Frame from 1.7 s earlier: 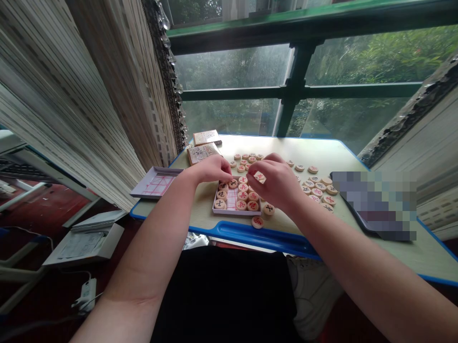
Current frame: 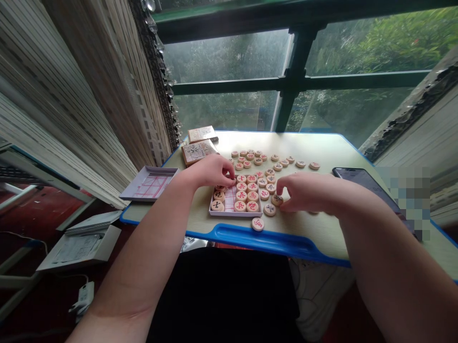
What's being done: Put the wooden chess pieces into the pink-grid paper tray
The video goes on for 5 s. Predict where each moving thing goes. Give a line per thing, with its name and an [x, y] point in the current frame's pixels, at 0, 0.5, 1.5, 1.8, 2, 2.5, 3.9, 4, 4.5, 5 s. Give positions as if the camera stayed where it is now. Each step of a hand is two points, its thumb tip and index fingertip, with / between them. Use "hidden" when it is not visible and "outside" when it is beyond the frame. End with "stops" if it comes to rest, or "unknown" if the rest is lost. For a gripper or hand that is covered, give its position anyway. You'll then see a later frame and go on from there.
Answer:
round wooden chess piece with dark character: [296, 206] [296, 206] [296, 206] [296, 206] [296, 206] [296, 206] [296, 206] [296, 206] [296, 206] [285, 194]
left hand: [234, 184]/[233, 181] [234, 184]/[232, 182] [237, 182]/[235, 180] [229, 156]/[224, 166] [226, 155]/[223, 164] [229, 158]/[229, 160] [235, 163]/[234, 163] stops
right hand: [285, 206]/[281, 199] [281, 206]/[278, 198] [314, 167]/[305, 160] [312, 164]/[303, 157] [299, 161]/[293, 153] [288, 167]/[283, 159] [275, 169]/[269, 164] [276, 170]/[271, 166] [278, 174]/[277, 170] [284, 195]/[287, 191]

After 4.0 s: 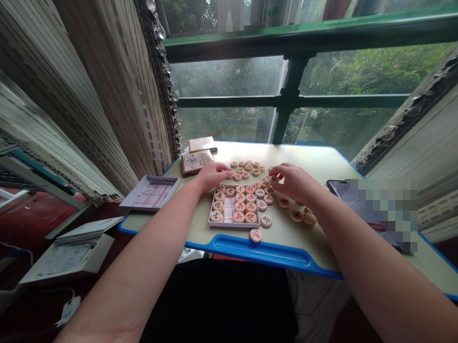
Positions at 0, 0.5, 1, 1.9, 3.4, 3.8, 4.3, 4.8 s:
round wooden chess piece with dark character: [283, 202] [283, 202] [282, 205] [269, 198] [270, 200] [274, 196] [284, 188] [284, 184]
right hand: [273, 182]/[268, 177] [275, 185]/[274, 182] [280, 206]/[284, 202] [274, 202]/[271, 196] [276, 203]/[273, 199] [279, 199]/[277, 196] [284, 191]/[286, 191] [282, 186]/[286, 186]

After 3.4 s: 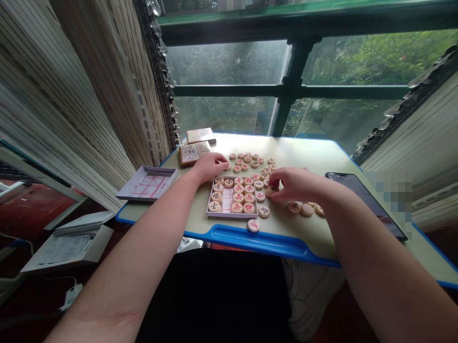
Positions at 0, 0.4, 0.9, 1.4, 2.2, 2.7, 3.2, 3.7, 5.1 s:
round wooden chess piece with dark character: [270, 191] [274, 187] [284, 180] [284, 175] [285, 160] [251, 175] [253, 171] [255, 170] [257, 167]
left hand: [229, 165]/[228, 166] [230, 165]/[229, 166] [231, 166]/[230, 167] [230, 166]/[229, 167] [229, 163]/[228, 164] [245, 161]/[243, 160] [237, 169]/[238, 171] [221, 188]/[234, 177] [216, 201]/[236, 175]
right hand: [276, 194]/[273, 190] [279, 191]/[277, 187] [284, 182]/[286, 182] [283, 177]/[286, 177] [285, 166]/[284, 161] [253, 183]/[246, 173] [253, 178]/[250, 168] [255, 176]/[252, 168] [256, 173]/[253, 164]

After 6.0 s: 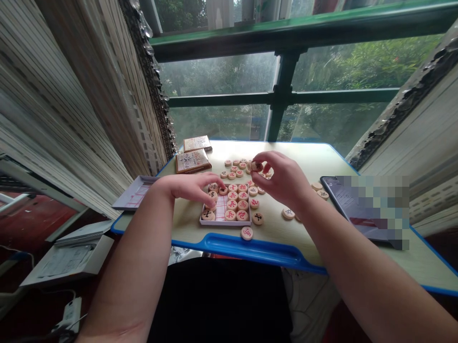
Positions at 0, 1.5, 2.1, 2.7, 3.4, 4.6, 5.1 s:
round wooden chess piece with dark character: [223, 191] [221, 207] [221, 207] [222, 199] [217, 180] [211, 162] [211, 161]
round wooden chess piece with dark character: [255, 167] [249, 172] [253, 167] [256, 165] [273, 197] hidden [273, 199]
left hand: [214, 206]/[224, 190] [215, 208]/[220, 202] [222, 218]/[223, 206] [218, 206]/[220, 199] [217, 181]/[215, 181] [213, 163]/[210, 161] [213, 164]/[210, 161]
right hand: [253, 172]/[253, 165] [248, 178]/[247, 170] [251, 174]/[250, 167] [254, 171]/[253, 164] [275, 202]/[273, 199] [211, 211]/[199, 218] [232, 185]/[226, 179]

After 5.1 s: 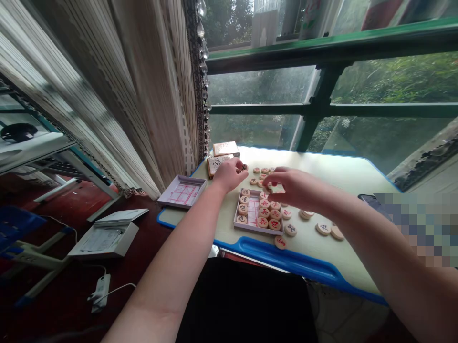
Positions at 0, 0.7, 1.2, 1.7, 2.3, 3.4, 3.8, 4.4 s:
round wooden chess piece with dark character: [244, 168] [254, 169] [254, 171] [250, 169] [252, 171] [247, 181] hidden hidden
left hand: [246, 171]/[243, 168] [258, 172]/[254, 168] [258, 175]/[253, 171] [252, 171]/[249, 170] [253, 173]/[250, 171] [247, 184]/[246, 180] [250, 179]/[248, 182] [253, 177]/[246, 184]
right hand: [268, 195]/[261, 188] [314, 169]/[315, 166] [333, 148]/[333, 150] [310, 158]/[311, 151] [266, 201]/[261, 193] [279, 187]/[275, 181] [321, 175]/[314, 172] [328, 215]/[325, 208]

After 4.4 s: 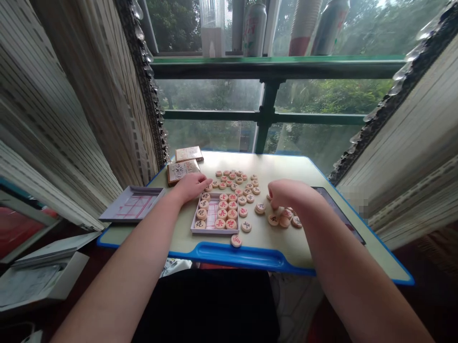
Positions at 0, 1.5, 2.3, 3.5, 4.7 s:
small wooden chess piece with black character: [273, 202] [220, 184] [211, 177] [225, 188] hidden
small round wooden chess piece: hidden hidden [270, 196] [232, 188] [236, 185]
left hand: [211, 180]/[206, 187] [219, 187]/[221, 186] [215, 172]/[213, 177] [227, 189]/[226, 191] [195, 217]/[191, 222]
right hand: [275, 206]/[272, 201] [219, 191]/[225, 184] [268, 199]/[270, 193] [228, 195]/[228, 188] [233, 187]/[237, 191]

